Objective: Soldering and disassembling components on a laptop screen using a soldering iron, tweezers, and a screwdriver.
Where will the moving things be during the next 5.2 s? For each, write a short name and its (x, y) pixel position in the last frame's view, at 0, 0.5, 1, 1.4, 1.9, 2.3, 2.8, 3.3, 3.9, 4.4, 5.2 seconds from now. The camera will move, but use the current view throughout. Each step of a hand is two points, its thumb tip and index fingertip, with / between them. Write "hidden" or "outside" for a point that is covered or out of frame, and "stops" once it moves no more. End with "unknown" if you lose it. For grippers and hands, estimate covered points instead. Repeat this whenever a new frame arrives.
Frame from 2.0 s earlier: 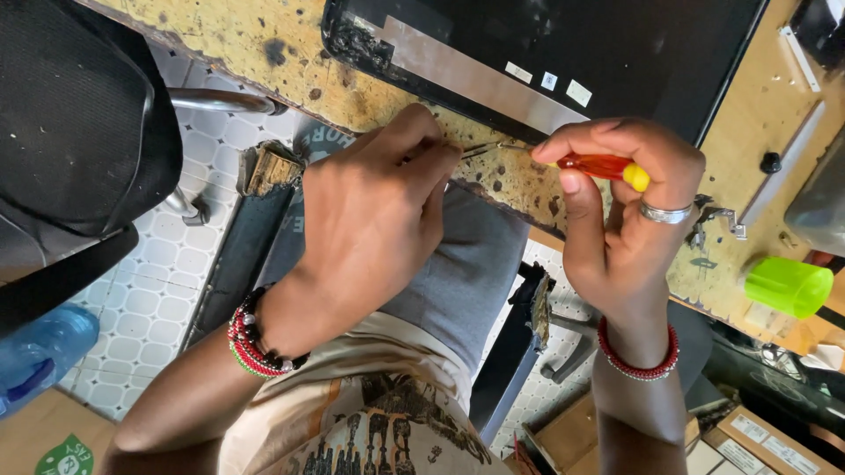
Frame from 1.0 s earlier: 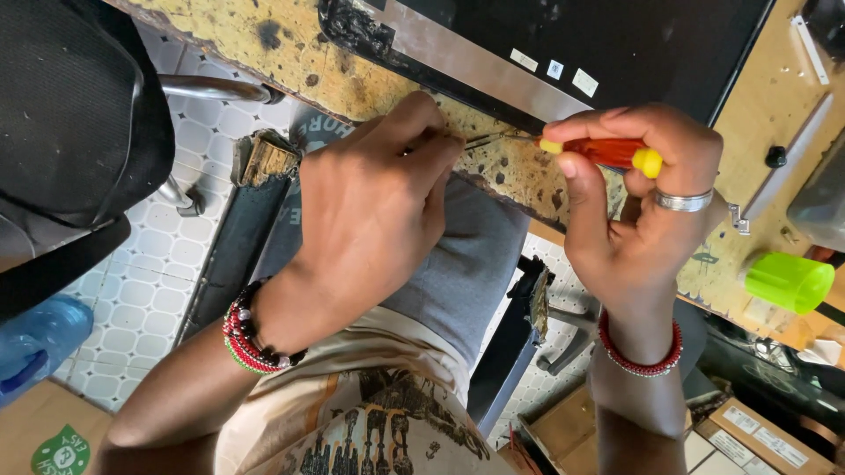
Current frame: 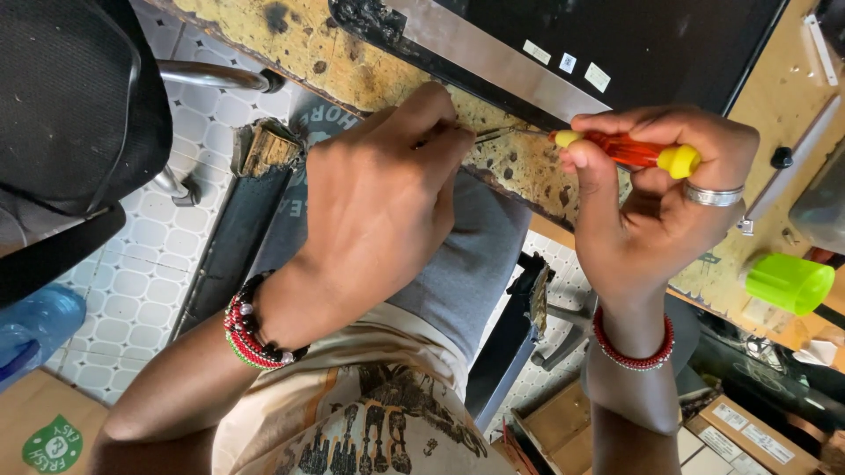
red and yellow screwdriver: (610, 146) (610, 150) (609, 153) (605, 159) (593, 166) (592, 167) (599, 164) (610, 151) (605, 154) (588, 165) (602, 153)
right hand: (585, 126)/(647, 130) (583, 131)/(640, 133) (579, 139)/(635, 138) (585, 145)/(640, 151) (573, 150)/(617, 160) (571, 154)/(616, 164) (570, 150)/(610, 149) (586, 136)/(649, 126) (589, 139)/(640, 144) (576, 154)/(604, 155) (586, 144)/(637, 151)

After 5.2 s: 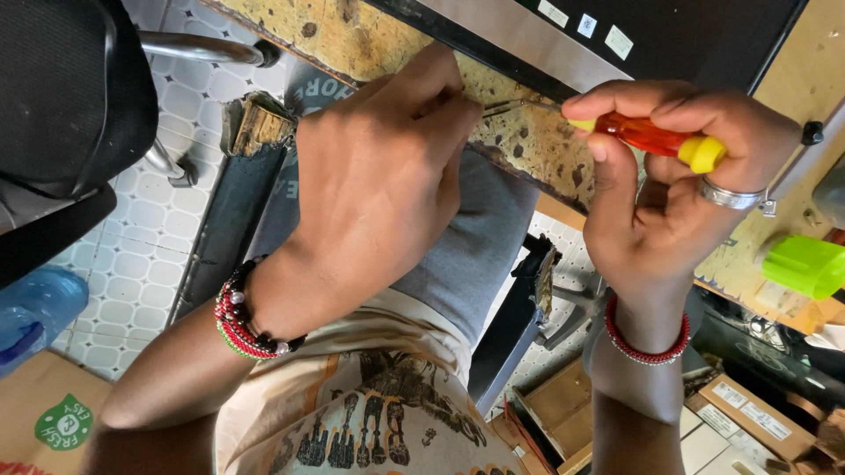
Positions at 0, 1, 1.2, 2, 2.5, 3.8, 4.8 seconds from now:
red and yellow screwdriver: (627, 129) (626, 126) (625, 129) (623, 130) (630, 127) (650, 146) (688, 153)
black tweezers: (486, 111) (485, 110) (485, 111) (485, 110) (488, 110) (489, 112) (507, 177)
left hand: (427, 114)/(436, 144) (426, 119)/(435, 142) (428, 116)/(435, 143) (429, 115)/(433, 143) (427, 123)/(435, 144) (447, 99)/(455, 136) (491, 197)/(499, 172)
right hand: (609, 118)/(670, 126) (611, 120)/(674, 120) (608, 121)/(672, 126) (609, 115)/(667, 122) (604, 102)/(686, 111) (645, 144)/(795, 127) (678, 154)/(814, 141)

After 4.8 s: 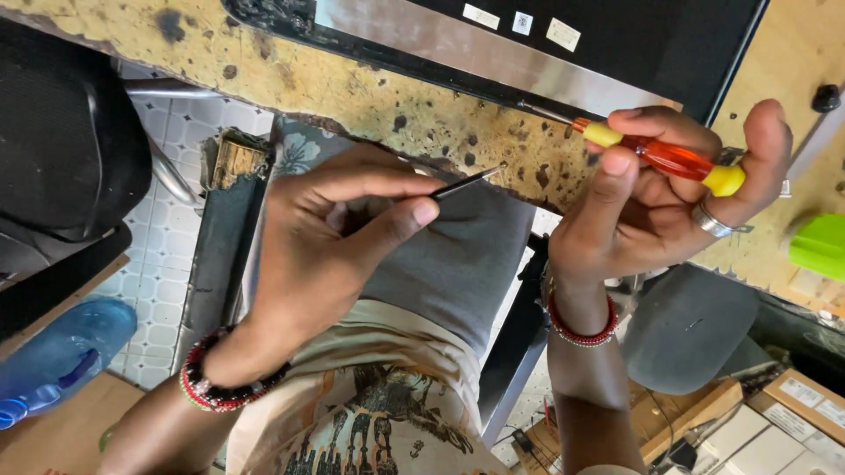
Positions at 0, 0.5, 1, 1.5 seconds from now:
red and yellow screwdriver: (636, 146) (609, 168) (526, 178) (521, 181)
left hand: (433, 211)/(436, 186) (427, 221)/(444, 217) (421, 215)/(443, 209) (419, 213)/(441, 205)
right hand: (628, 148)/(767, 121) (593, 164)/(714, 137) (524, 175)/(598, 135) (520, 174)/(586, 138)

